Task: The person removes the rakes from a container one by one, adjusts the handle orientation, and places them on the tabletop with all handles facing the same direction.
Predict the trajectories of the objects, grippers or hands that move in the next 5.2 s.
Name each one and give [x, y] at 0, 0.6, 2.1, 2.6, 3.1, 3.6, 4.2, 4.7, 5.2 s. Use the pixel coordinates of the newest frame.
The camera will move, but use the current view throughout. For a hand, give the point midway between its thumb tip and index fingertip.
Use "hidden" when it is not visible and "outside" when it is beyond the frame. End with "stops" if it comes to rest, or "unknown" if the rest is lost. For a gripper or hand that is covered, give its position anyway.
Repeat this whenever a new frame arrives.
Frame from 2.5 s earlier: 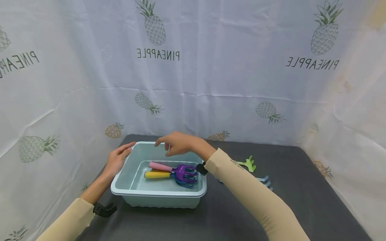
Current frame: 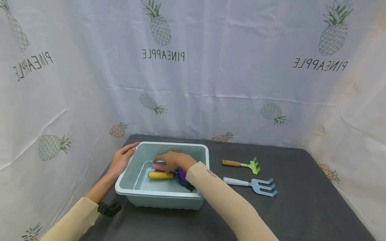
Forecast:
purple rake with pink handle: [174, 170] [173, 170] [172, 166] [170, 161] [172, 156] [176, 149] [190, 149] [209, 149] [225, 152]
right hand: [159, 170] [157, 169] [153, 164] [154, 160] [157, 155] [163, 148] [176, 150] [195, 146] [211, 149]

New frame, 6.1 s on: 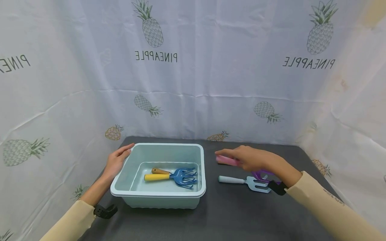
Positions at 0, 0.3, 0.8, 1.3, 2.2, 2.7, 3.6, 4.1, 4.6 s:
purple rake with pink handle: [242, 165] [247, 172] [250, 186] [250, 195] [247, 201] stops
right hand: [230, 161] [234, 168] [239, 182] [239, 191] [234, 201] [234, 202] [234, 201] [234, 201] [230, 198]

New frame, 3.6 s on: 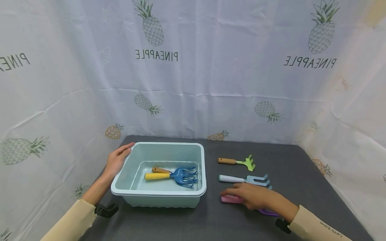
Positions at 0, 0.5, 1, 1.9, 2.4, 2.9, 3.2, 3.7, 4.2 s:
right hand: [235, 200] [234, 200] [230, 198] [221, 173] [202, 162] [180, 156] [170, 153] [159, 154] [156, 159]

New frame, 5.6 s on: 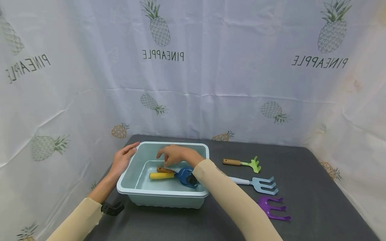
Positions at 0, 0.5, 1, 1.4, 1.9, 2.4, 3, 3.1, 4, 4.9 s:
blue rake with yellow handle: [173, 175] [173, 175] [173, 175] [173, 175] [173, 175] [173, 175] [172, 172] [172, 172] [172, 171] [169, 168]
right hand: [159, 164] [159, 165] [157, 167] [157, 173] [158, 177] [162, 176] [161, 173] [161, 173] [159, 172] [156, 168]

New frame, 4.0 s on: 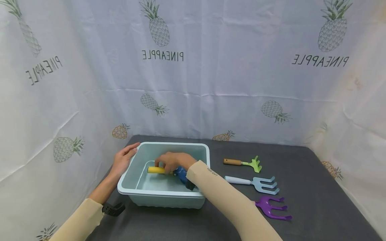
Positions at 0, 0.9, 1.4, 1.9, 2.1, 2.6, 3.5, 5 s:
blue rake with yellow handle: [172, 171] [169, 168] [168, 165] [167, 163] [165, 160] [167, 154] [194, 141] [265, 146]
right hand: [160, 172] [157, 168] [154, 168] [153, 164] [153, 161] [155, 154] [181, 140] [254, 143]

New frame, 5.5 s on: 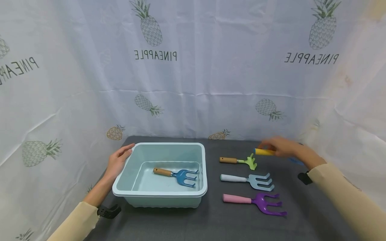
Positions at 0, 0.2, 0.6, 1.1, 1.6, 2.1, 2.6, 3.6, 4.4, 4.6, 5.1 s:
blue rake with yellow handle: [280, 155] [283, 159] [285, 164] [284, 169] stops
right hand: [268, 152] [273, 157] [274, 162] [274, 167] [274, 170] [274, 170] [270, 158] [235, 139] [201, 135] [193, 136] [171, 145]

